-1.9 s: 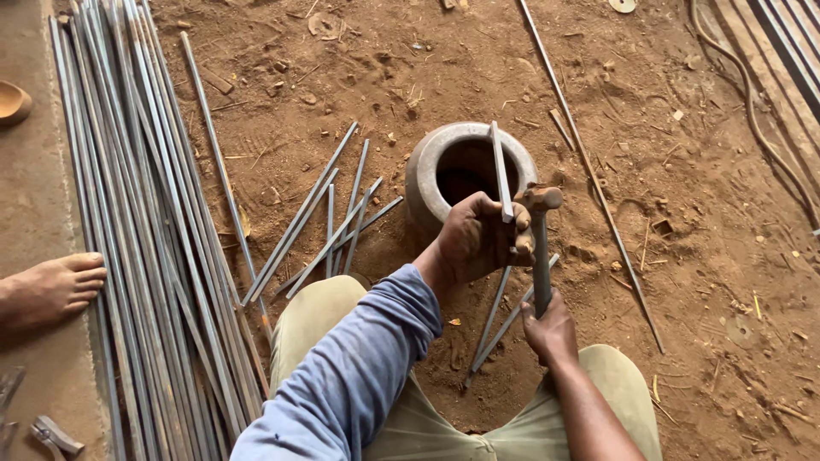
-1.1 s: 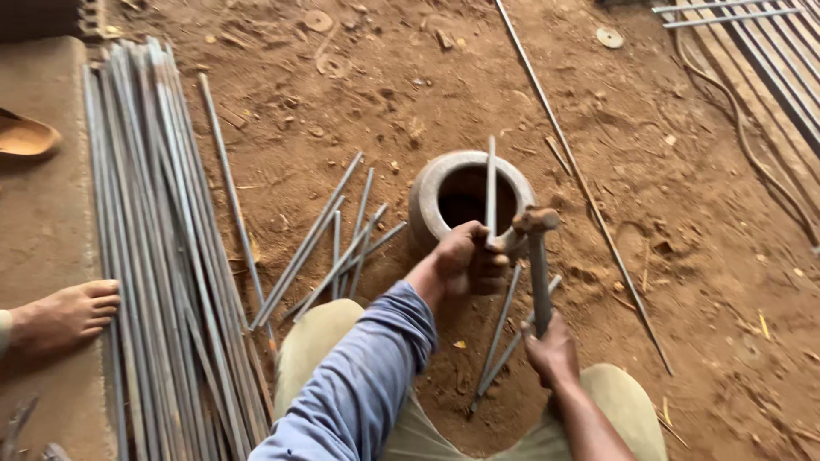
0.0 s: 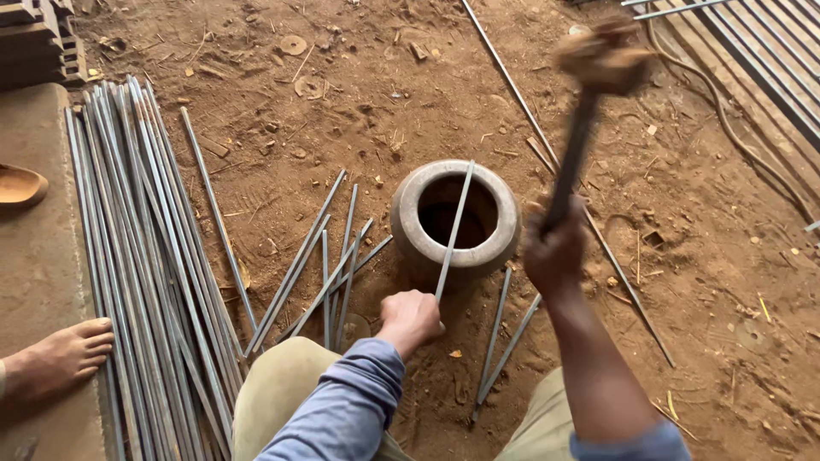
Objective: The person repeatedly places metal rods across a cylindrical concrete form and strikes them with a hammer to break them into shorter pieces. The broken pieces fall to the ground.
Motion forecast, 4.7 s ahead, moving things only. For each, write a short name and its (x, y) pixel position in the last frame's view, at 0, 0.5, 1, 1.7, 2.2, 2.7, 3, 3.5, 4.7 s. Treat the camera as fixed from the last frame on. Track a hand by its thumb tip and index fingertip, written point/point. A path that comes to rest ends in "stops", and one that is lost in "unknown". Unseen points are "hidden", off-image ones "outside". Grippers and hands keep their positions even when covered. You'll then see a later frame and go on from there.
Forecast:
hammer with metal handle: (579, 134) (551, 299) (471, 385) (471, 385) (471, 385) (471, 385) (471, 385) (443, 367) (530, 110)
short metal rod: (455, 233) (395, 217) (365, 223) stops
short metal rod: (493, 333) (493, 333) (493, 333) (499, 326) (488, 335) (541, 271) (462, 236) (416, 229) (424, 220)
left hand: (436, 323)/(426, 314) (407, 284)/(391, 289) (462, 281)/(456, 238) (472, 287)/(459, 240) (472, 289)/(460, 241) (483, 277)/(473, 249) (460, 243)/(468, 247) (408, 244)/(410, 257) (418, 245)/(416, 264)
right hand: (531, 212)/(548, 208) (518, 351)/(536, 358) (480, 372)/(492, 381) (493, 349)/(501, 348) (490, 340)/(493, 338) (525, 296)/(519, 303) (498, 314)/(494, 325) (456, 394)/(467, 390) (493, 200)/(517, 196)

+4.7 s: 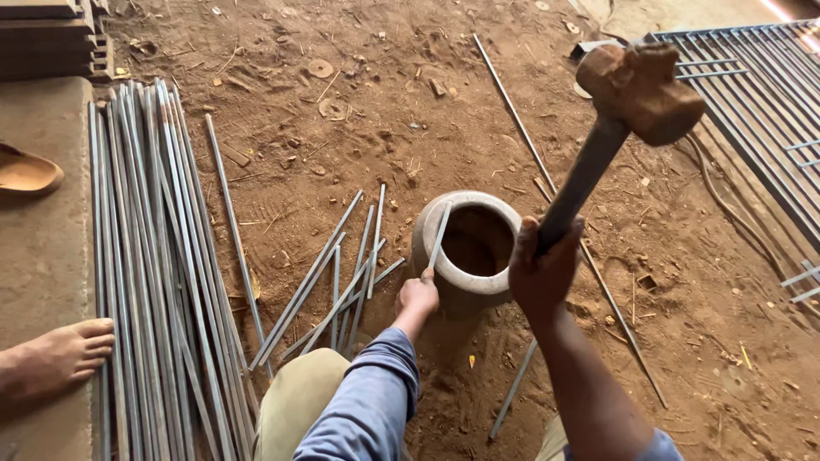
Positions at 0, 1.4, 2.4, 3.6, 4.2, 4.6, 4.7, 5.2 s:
hammer with metal handle: (596, 156) (509, 336) (552, 276) (549, 341) (547, 337) (544, 337) (544, 333) (566, 304)
short metal rod: (437, 243) (483, 241) (473, 234) (511, 199) (476, 253) (498, 229) (499, 228) (491, 234)
left hand: (428, 268)/(423, 286) (474, 237)/(499, 250) (461, 288)/(461, 318) (485, 244)/(513, 258) (473, 272)/(481, 279) (488, 246)/(507, 246) (491, 246)/(511, 246) (476, 273)/(471, 288)
right hand: (517, 231)/(540, 229) (501, 383)/(511, 379) (518, 332)/(529, 326) (524, 383)/(538, 383) (522, 377)/(536, 373) (522, 378)/(535, 380) (523, 379)/(535, 380) (548, 365)/(557, 360)

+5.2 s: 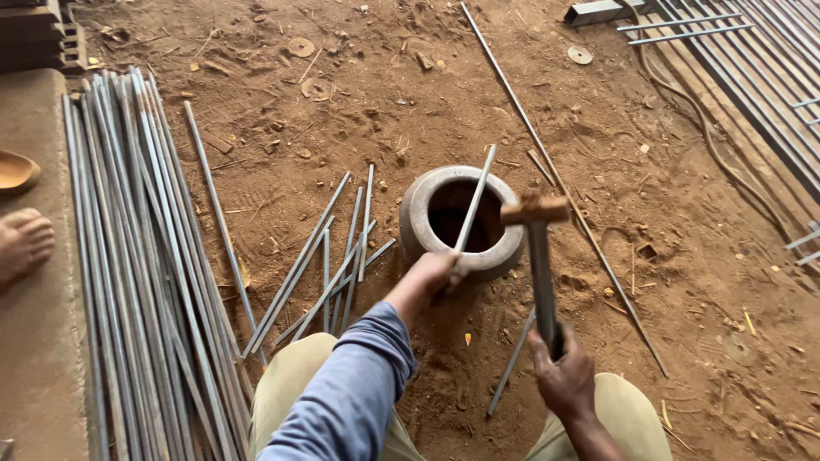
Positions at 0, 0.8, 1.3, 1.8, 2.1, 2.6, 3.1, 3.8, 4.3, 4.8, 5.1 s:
hammer with metal handle: (541, 271) (525, 305) (505, 305) (508, 303) (552, 241) (525, 287) (514, 310) (546, 259) (544, 253) (523, 290) (524, 294)
short metal rod: (474, 207) (472, 210) (470, 200) (477, 199) (469, 221) (478, 237) (494, 200) (475, 209) (474, 208) (491, 203) (495, 204)
left hand: (460, 248)/(457, 263) (471, 243)/(478, 261) (461, 218)/(484, 238) (458, 225)/(482, 254) (455, 279)/(454, 317) (472, 281)/(477, 306) (487, 215)/(504, 237) (464, 262)/(458, 288) (460, 262)/(461, 288) (483, 216)/(513, 235) (485, 219)/(507, 241)
right hand: (534, 336)/(543, 331) (524, 343)/(532, 337) (507, 355)/(512, 352) (502, 358)/(514, 354) (520, 304)/(535, 302) (520, 334)/(534, 333) (515, 360)/(526, 354) (530, 320)/(540, 323) (522, 309)/(537, 314) (514, 341)/(532, 339) (517, 343)/(529, 343)

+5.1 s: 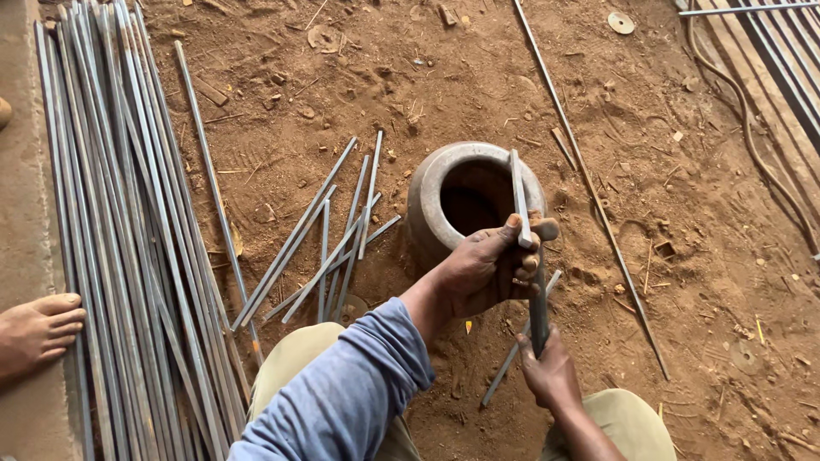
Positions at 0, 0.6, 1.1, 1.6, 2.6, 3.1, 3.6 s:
hammer with metal handle: (538, 292) (540, 294) (587, 225) (572, 181) (486, 394) stops
short metal rod: (520, 197) (522, 200) (486, 225) (478, 223) (387, 195) stops
short metal rod: (520, 339) (520, 339) (520, 339) (520, 339) (516, 331) (523, 314) (503, 209)
left hand: (511, 218)/(534, 246) (509, 211)/(558, 233) (456, 286)/(447, 315) (428, 300)/(428, 303) (491, 273)/(466, 220) (515, 269)/(496, 259) (501, 253)/(501, 264)
right hand: (524, 339)/(536, 339) (525, 334)/(534, 337) (550, 281)/(565, 282) (549, 239)/(565, 234) (504, 345)/(510, 348) (510, 317)/(515, 317) (535, 320)/(533, 317)

